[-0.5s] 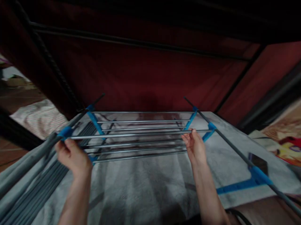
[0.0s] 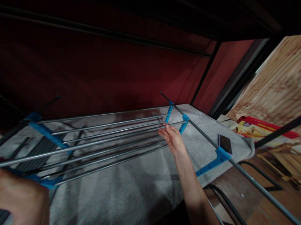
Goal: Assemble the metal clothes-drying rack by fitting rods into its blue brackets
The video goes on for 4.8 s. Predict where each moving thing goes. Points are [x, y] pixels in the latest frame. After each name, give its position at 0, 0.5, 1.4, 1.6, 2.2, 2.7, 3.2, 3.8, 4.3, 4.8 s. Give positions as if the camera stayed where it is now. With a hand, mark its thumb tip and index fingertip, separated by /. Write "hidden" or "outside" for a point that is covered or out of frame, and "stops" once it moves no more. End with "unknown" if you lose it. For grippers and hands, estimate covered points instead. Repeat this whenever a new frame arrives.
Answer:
metal drying rack with blue brackets: [125, 148] [126, 144] [130, 143] [129, 143] [130, 142] [129, 142] [130, 142] [125, 148] [123, 148] [122, 149]
gray metal rod: [118, 136] [112, 141] stops
right hand: [167, 126]/[167, 128] [187, 128]/[186, 128] [180, 132]/[179, 128] [180, 132]/[179, 128] [179, 134]/[179, 127] [179, 134]/[179, 128] stops

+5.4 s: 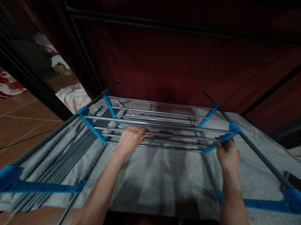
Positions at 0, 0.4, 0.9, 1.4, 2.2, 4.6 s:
left hand: [148, 136]/[143, 135] [148, 136]/[142, 135] [147, 136]/[143, 134] [124, 128]/[124, 132] [86, 127]/[97, 126] [93, 128]/[101, 129]
right hand: [217, 142]/[219, 139] [216, 142]/[218, 138] [216, 141]/[218, 138] [216, 142]/[218, 142] [179, 139]/[176, 134] [168, 145]/[165, 141]

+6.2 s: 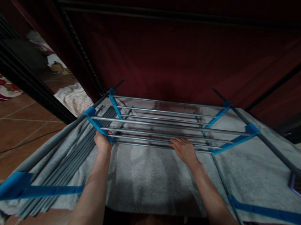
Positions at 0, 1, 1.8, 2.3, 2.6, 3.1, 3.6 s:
right hand: [171, 145]/[169, 143] [165, 147]/[163, 141] [162, 146]/[159, 143] [164, 145]/[161, 142] stops

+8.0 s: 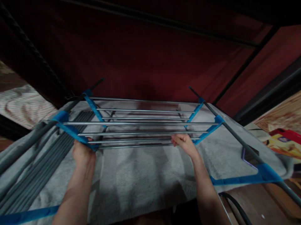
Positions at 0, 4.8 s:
metal drying rack with blue brackets: [146, 133] [147, 123]
left hand: [83, 139]/[85, 140] [100, 144]/[93, 140]
right hand: [172, 136]/[172, 144] [167, 145]/[162, 143]

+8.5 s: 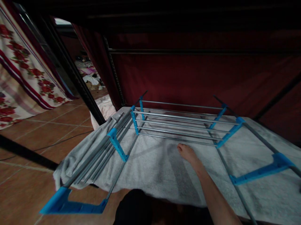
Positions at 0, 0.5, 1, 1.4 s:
gray metal rod: hidden hidden [162, 182] [161, 164]
right hand: [180, 148]/[178, 149] [181, 145]/[178, 145] [208, 155]/[205, 150] [206, 151]/[206, 151]

